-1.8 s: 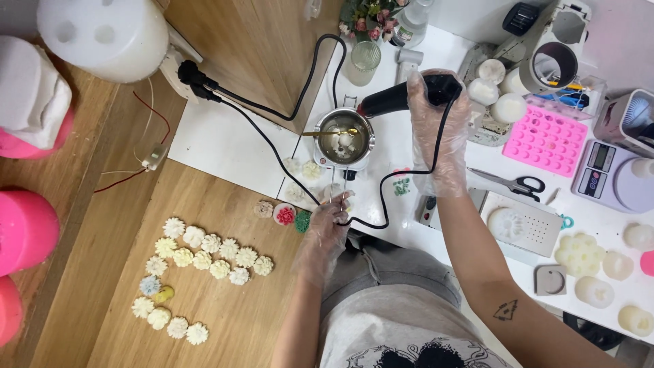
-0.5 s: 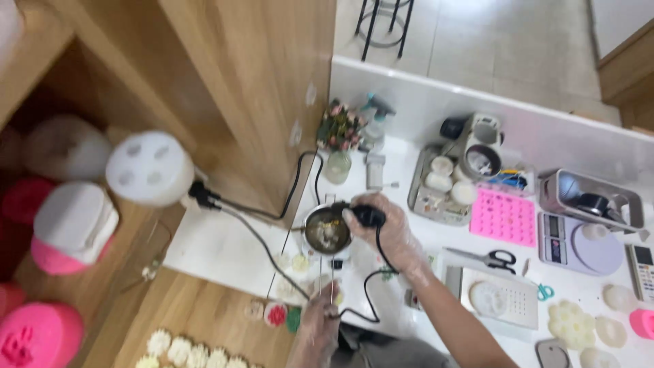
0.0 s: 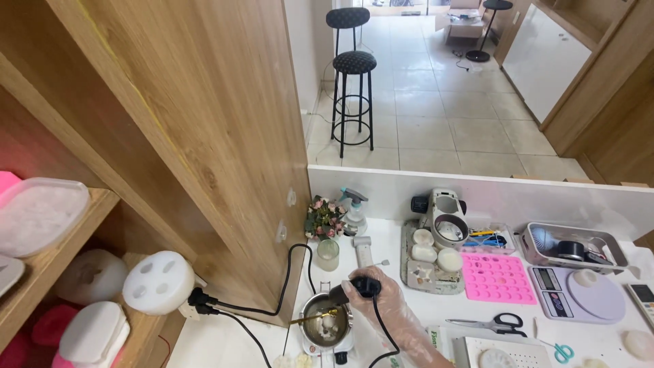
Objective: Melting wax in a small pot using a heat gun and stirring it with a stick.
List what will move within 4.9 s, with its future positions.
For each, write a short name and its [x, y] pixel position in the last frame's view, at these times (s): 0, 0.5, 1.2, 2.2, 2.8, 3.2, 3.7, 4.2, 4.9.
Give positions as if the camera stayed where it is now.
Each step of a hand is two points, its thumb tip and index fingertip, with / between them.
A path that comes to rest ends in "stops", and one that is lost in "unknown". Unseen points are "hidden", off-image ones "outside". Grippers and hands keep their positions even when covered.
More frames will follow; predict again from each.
black heat gun with red nozzle: [355, 289] [365, 282] [365, 288] [302, 300] [275, 357] [256, 357] outside [204, 346] [184, 350]
small gold stirring spoon: [312, 318] [312, 318] [312, 318] [312, 318] [312, 318] [312, 318] [312, 318] [312, 318] [294, 323]
right hand: [345, 287]/[353, 279] [374, 269]/[373, 271] [388, 268]/[377, 272] [334, 292]/[336, 285] [347, 361]/[330, 366] outside outside outside [290, 337]/[283, 311]

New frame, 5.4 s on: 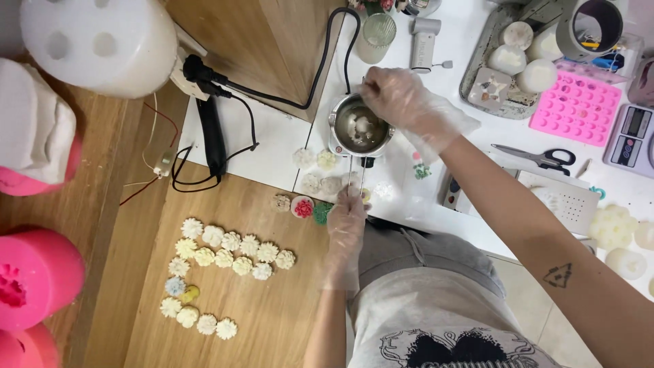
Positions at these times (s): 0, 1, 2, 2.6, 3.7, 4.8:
small gold stirring spoon: [368, 100] [371, 108] [380, 126] [374, 124] [374, 135] [373, 132]
left hand: [355, 191]/[356, 186] [355, 180]/[366, 183] stops
right hand: [358, 90]/[367, 92] [383, 109]/[378, 109] [389, 115]/[384, 123] [388, 120]/[383, 123] [394, 125]/[388, 134] [381, 136]/[381, 136]

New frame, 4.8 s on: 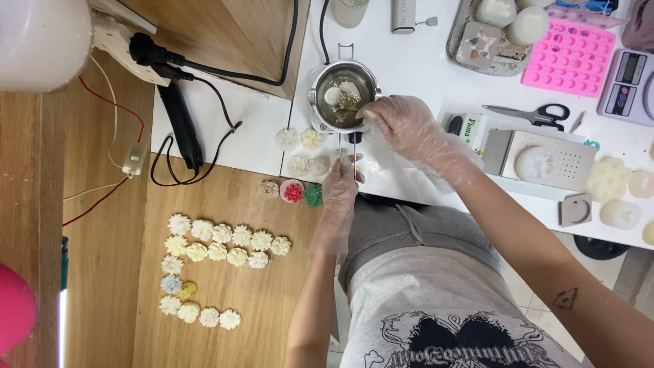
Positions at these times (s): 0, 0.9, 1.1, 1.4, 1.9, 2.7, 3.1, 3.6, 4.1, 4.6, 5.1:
small gold stirring spoon: [360, 106] [366, 102] [370, 105] [371, 101] [371, 105] [372, 109] [367, 106] [364, 117] [363, 120] [364, 116] [367, 114]
right hand: [368, 109]/[369, 109] [382, 93]/[375, 99] [389, 94]/[377, 103] [389, 92]/[378, 101] [395, 93]/[382, 104] [398, 96]/[384, 109] [402, 93]/[388, 106] [388, 112]/[378, 124] [385, 120]/[377, 127] [398, 108]/[383, 118] [404, 101]/[390, 112]

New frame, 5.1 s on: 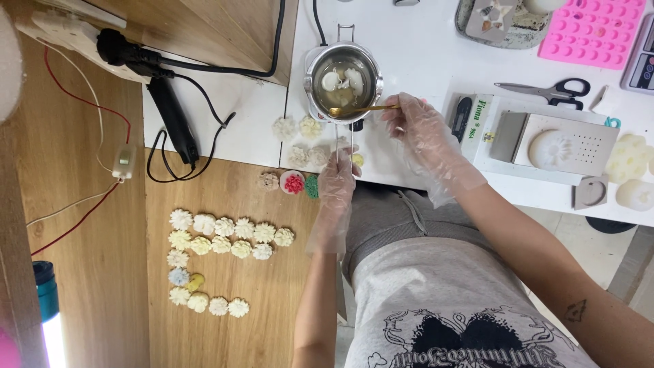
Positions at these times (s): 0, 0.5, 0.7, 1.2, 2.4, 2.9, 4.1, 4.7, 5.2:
small gold stirring spoon: [364, 109] [366, 108] [364, 109] [361, 109] [360, 109] [358, 110] [359, 106] [448, 65] [585, 65]
left hand: [343, 151]/[356, 149] [343, 151]/[355, 150] [343, 151]/[354, 149] [348, 152]/[354, 154] [343, 151]/[346, 152] [329, 142]/[331, 140] [323, 119]/[326, 129] [328, 133]/[320, 141] [441, 116]/[432, 126]
right hand: [404, 94]/[389, 106] [405, 92]/[389, 106] [405, 92]/[391, 106] [404, 93]/[389, 106] [399, 95]/[386, 104] [398, 97]/[384, 105] [402, 93]/[386, 103] [505, 70]/[482, 74] [626, 83]/[612, 81]

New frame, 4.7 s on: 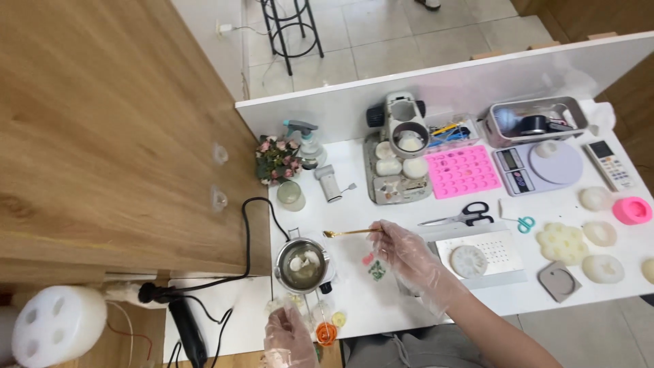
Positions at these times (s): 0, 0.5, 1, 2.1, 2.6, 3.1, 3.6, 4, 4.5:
small gold stirring spoon: [350, 232] [445, 198] [482, 171] [480, 171] [415, 205] [315, 268] [296, 292] [296, 291] [305, 280]
left hand: [291, 303]/[291, 312] [355, 266]/[359, 273] [396, 256]/[398, 270] [389, 262]/[393, 274] [313, 308]/[320, 311] [263, 331]/[279, 332] [250, 349]/[267, 351] [261, 354]/[270, 359] [271, 345]/[270, 340]
right hand: [386, 223]/[375, 229] [481, 198]/[472, 200] [512, 166]/[499, 170] [498, 167]/[491, 170] [449, 192]/[438, 199] [335, 252]/[330, 260] [302, 283]/[300, 289] [299, 292]/[298, 296] [318, 273]/[318, 255]

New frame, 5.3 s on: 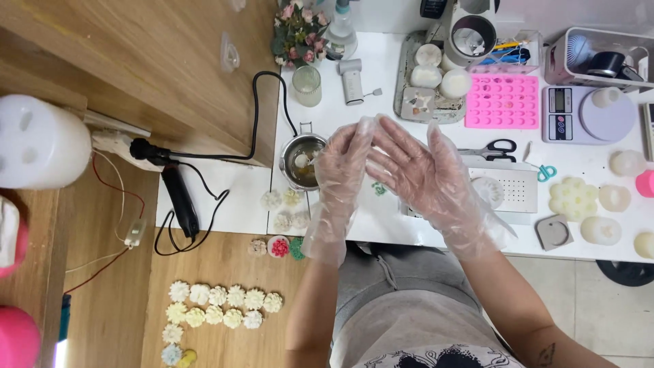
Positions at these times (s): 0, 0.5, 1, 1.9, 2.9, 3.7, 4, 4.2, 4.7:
left hand: [364, 130]/[368, 125] [371, 117]/[380, 118] [420, 125]/[413, 132] [398, 261]/[390, 271] [438, 174]/[433, 167] [458, 135]/[456, 129] [441, 126]/[441, 123] [433, 123]/[432, 121] [419, 116]/[419, 106]
right hand: [440, 125]/[381, 121] [464, 137]/[401, 121] [488, 140]/[415, 136] [511, 245]/[417, 228] [573, 174]/[500, 157] [545, 157]/[479, 148] [521, 165]/[462, 151] [511, 168]/[457, 150] [496, 161]/[444, 143]

